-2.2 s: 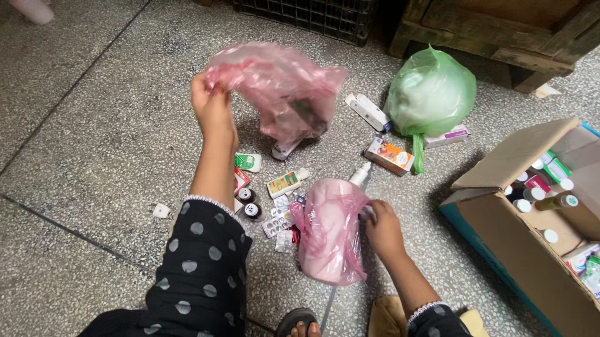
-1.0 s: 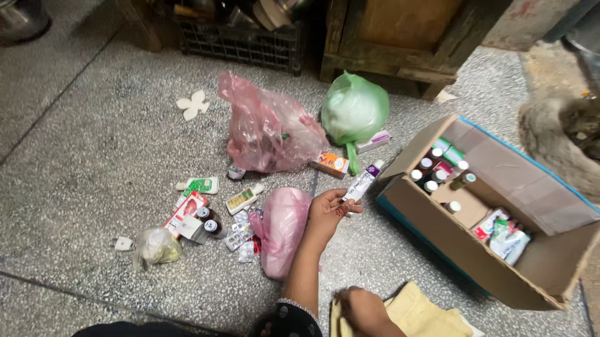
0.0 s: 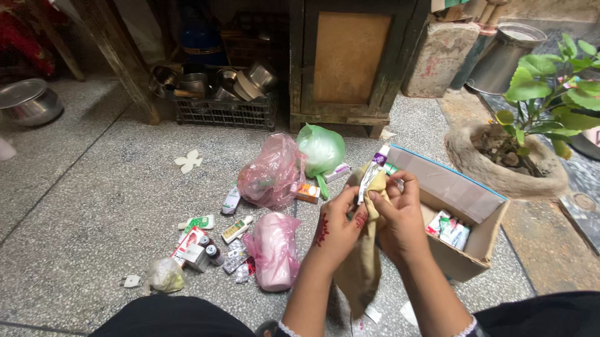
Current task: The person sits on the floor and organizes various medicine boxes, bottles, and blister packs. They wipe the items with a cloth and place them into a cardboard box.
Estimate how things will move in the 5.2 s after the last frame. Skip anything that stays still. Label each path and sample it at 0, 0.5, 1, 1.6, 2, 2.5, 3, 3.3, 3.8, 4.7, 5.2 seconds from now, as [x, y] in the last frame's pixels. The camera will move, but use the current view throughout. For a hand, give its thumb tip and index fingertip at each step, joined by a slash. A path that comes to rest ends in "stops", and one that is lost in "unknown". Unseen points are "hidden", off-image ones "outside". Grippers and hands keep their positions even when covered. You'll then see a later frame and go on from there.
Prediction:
white and purple ointment tube: [373, 172] [391, 180] [408, 191] [403, 190] [395, 195] [394, 225] [405, 233] [420, 223] [448, 240] [443, 232] [443, 232]
yellow wiping cloth: [364, 243] [405, 259] [402, 263] [390, 261] [395, 270] [426, 258] [413, 254] [424, 269] [423, 261] [371, 252] [361, 240]
left hand: [367, 207]/[366, 192] [380, 223]/[383, 202] [399, 219]/[394, 211] [381, 222]/[380, 220] [378, 221]/[381, 224] [382, 234]/[375, 237] [396, 232]/[393, 233] [417, 227]/[416, 225] [459, 232]/[443, 204] [327, 232]/[315, 201] [307, 196]/[305, 190]
right hand: [374, 195]/[392, 176] [390, 205]/[408, 168] [421, 193]/[441, 158] [398, 206]/[430, 168] [391, 219]/[408, 180] [423, 209]/[434, 179] [433, 218]/[432, 213] [482, 245]/[474, 240] [477, 256]/[468, 258] [360, 227]/[357, 221] [365, 217]/[351, 217]

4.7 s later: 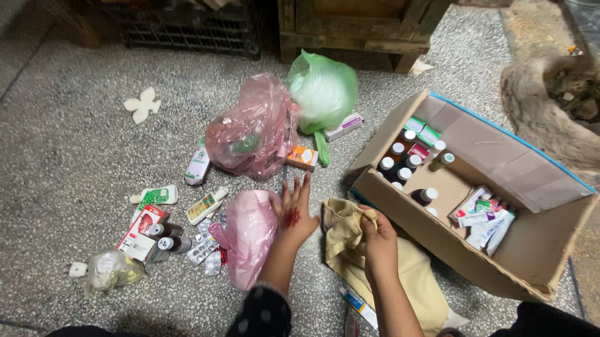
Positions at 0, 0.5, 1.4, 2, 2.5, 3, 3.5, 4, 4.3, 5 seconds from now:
yellow wiping cloth: [375, 262] [364, 249] [372, 284] [378, 331] [375, 335] outside outside outside outside [374, 303]
orange and white medicine box: [301, 157] [306, 162] [344, 230] [326, 252] [380, 250] [372, 244] [401, 250] [367, 231] [355, 209] [327, 205]
left hand: [318, 216]/[304, 172] [297, 159]/[296, 149] [350, 247]/[332, 214] [335, 273]/[318, 230] [344, 246]/[354, 209] [339, 247]/[359, 214] [381, 243]/[381, 204] [363, 233]/[374, 214] [330, 218]/[353, 205] [311, 220]/[312, 188]
right hand: [364, 218]/[360, 207] [371, 207]/[353, 201] [364, 208]/[372, 182] [367, 213]/[342, 192] [472, 218]/[418, 187] [446, 237]/[362, 218] [538, 271]/[464, 181] outside/[443, 198] [361, 256]/[374, 222] [423, 225]/[392, 202]

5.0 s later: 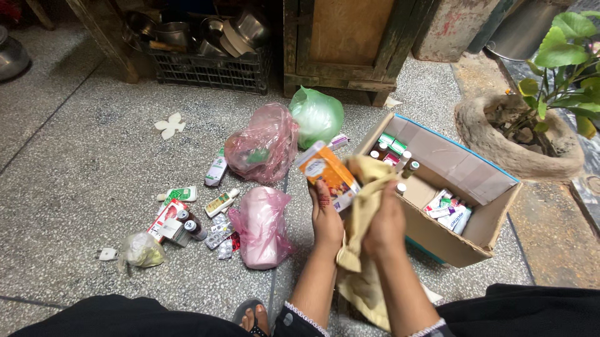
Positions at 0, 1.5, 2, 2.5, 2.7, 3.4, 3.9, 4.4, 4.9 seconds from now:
yellow wiping cloth: [364, 239] [359, 245] [352, 224] [355, 232] [366, 214] [351, 265] [352, 256] [354, 249] [329, 280]
orange and white medicine box: [329, 176] [350, 180] [321, 169] [330, 172] [330, 176] [325, 173] [332, 171] [346, 175] [340, 206]
left hand: [318, 185]/[317, 170] [338, 178]/[339, 161] [312, 172]/[306, 155] [328, 177]/[323, 157] [308, 173]/[320, 158] [319, 179]/[308, 143] [307, 171]/[318, 150] [326, 175]/[334, 146] [252, 158]/[334, 178]
right hand: [391, 178]/[372, 170] [372, 193]/[370, 183] [333, 207]/[337, 178] [354, 197]/[347, 169] [385, 189]/[384, 169] [326, 223]/[346, 174] [359, 212]/[354, 201] [368, 197]/[376, 190] [327, 243]/[346, 254]

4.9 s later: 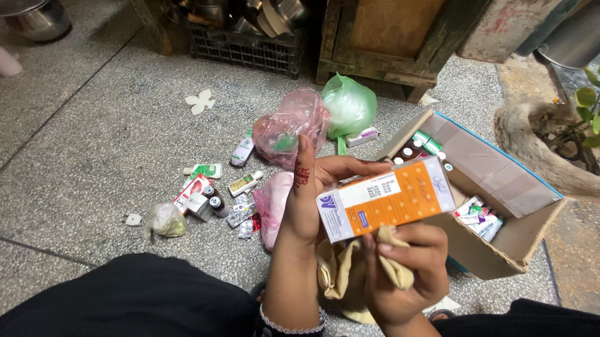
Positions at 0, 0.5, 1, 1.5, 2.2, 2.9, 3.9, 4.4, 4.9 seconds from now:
yellow wiping cloth: [352, 271] [348, 282] [349, 280] [394, 266] [375, 272] [382, 279] stops
orange and white medicine box: [385, 198] [384, 206] [388, 208] [426, 189] [373, 145] [461, 178] [453, 177] stops
left hand: [298, 140]/[381, 169] [307, 140]/[377, 177] [334, 160]/[378, 179] [388, 186]/[399, 169] [363, 159]/[347, 135] [401, 189]/[387, 154] [398, 188]/[400, 163] [399, 185]/[395, 157] [347, 181]/[358, 175]
right hand: [366, 236]/[388, 249] [362, 247]/[386, 262] [365, 247]/[392, 263] [450, 225]/[469, 224] [373, 213]/[383, 185] [444, 190]/[459, 179] [445, 189]/[462, 184] [443, 200]/[455, 197] [346, 180]/[345, 174]

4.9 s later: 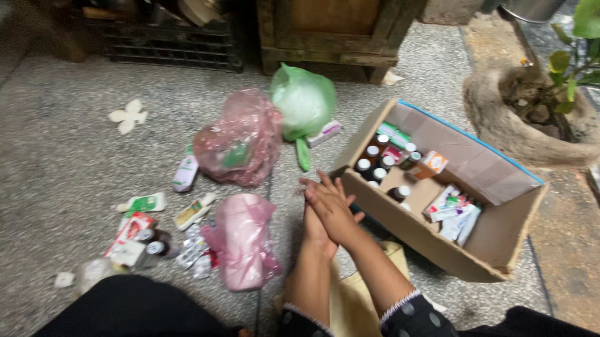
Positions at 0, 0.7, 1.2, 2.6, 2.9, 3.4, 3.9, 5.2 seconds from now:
orange and white medicine box: [428, 166] [428, 166] [433, 160] [412, 151] [421, 156] stops
small olive bottle with green-marked cap: [411, 160] [411, 160] hidden [424, 158] [434, 170] [421, 183] hidden hidden
small pale bottle with white cap: [406, 153] [406, 153] hidden hidden hidden [409, 180] hidden hidden
left hand: [310, 191]/[324, 179] [406, 162]/[413, 132] [412, 158]/[411, 157] [408, 186]/[411, 188] [405, 187]/[412, 186] [404, 183]/[420, 175] [450, 179]/[453, 177] [454, 164]/[446, 137]
right hand: [308, 190]/[307, 181] [458, 172]/[445, 158] [432, 177]/[442, 159] [410, 165]/[421, 149] [427, 183]/[433, 167] [414, 191]/[419, 183] [448, 181]/[450, 186] [445, 165]/[447, 138]

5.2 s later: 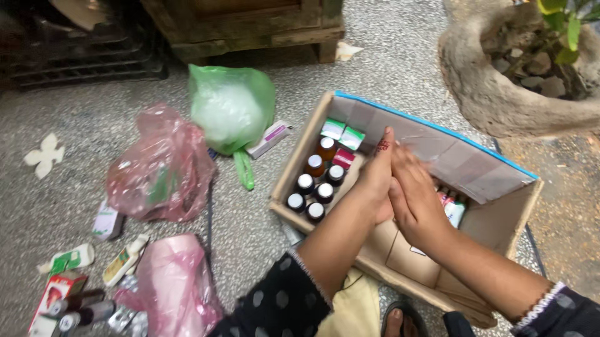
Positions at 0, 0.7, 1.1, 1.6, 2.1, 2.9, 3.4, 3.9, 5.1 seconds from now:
white and purple ointment tube: hidden hidden [374, 214] [412, 218] [433, 221] [306, 212] [231, 265] hidden hidden
yellow wiping cloth: [354, 307] [354, 307] [354, 307] [354, 307] [354, 307] [354, 307] [336, 315] [299, 293] [301, 262]
slim white and purple gel carton: [268, 139] [276, 131] [262, 149] [303, 224] [332, 228] [241, 227] [212, 234] [258, 221] [298, 224]
left hand: [413, 172]/[401, 136] [262, 141]/[258, 131] [254, 170]/[244, 160] [290, 246]/[274, 223] [316, 252]/[306, 221] [245, 250]/[233, 229] [217, 263]/[177, 233] [232, 279]/[230, 251] [222, 308]/[218, 259]
right hand: [392, 183]/[393, 147] [315, 207]/[286, 174] [290, 260]/[273, 244] [398, 228]/[390, 222] [437, 225]/[437, 213] [319, 218]/[329, 218] [271, 335]/[272, 302] [212, 299]/[241, 250] [242, 274]/[252, 246]

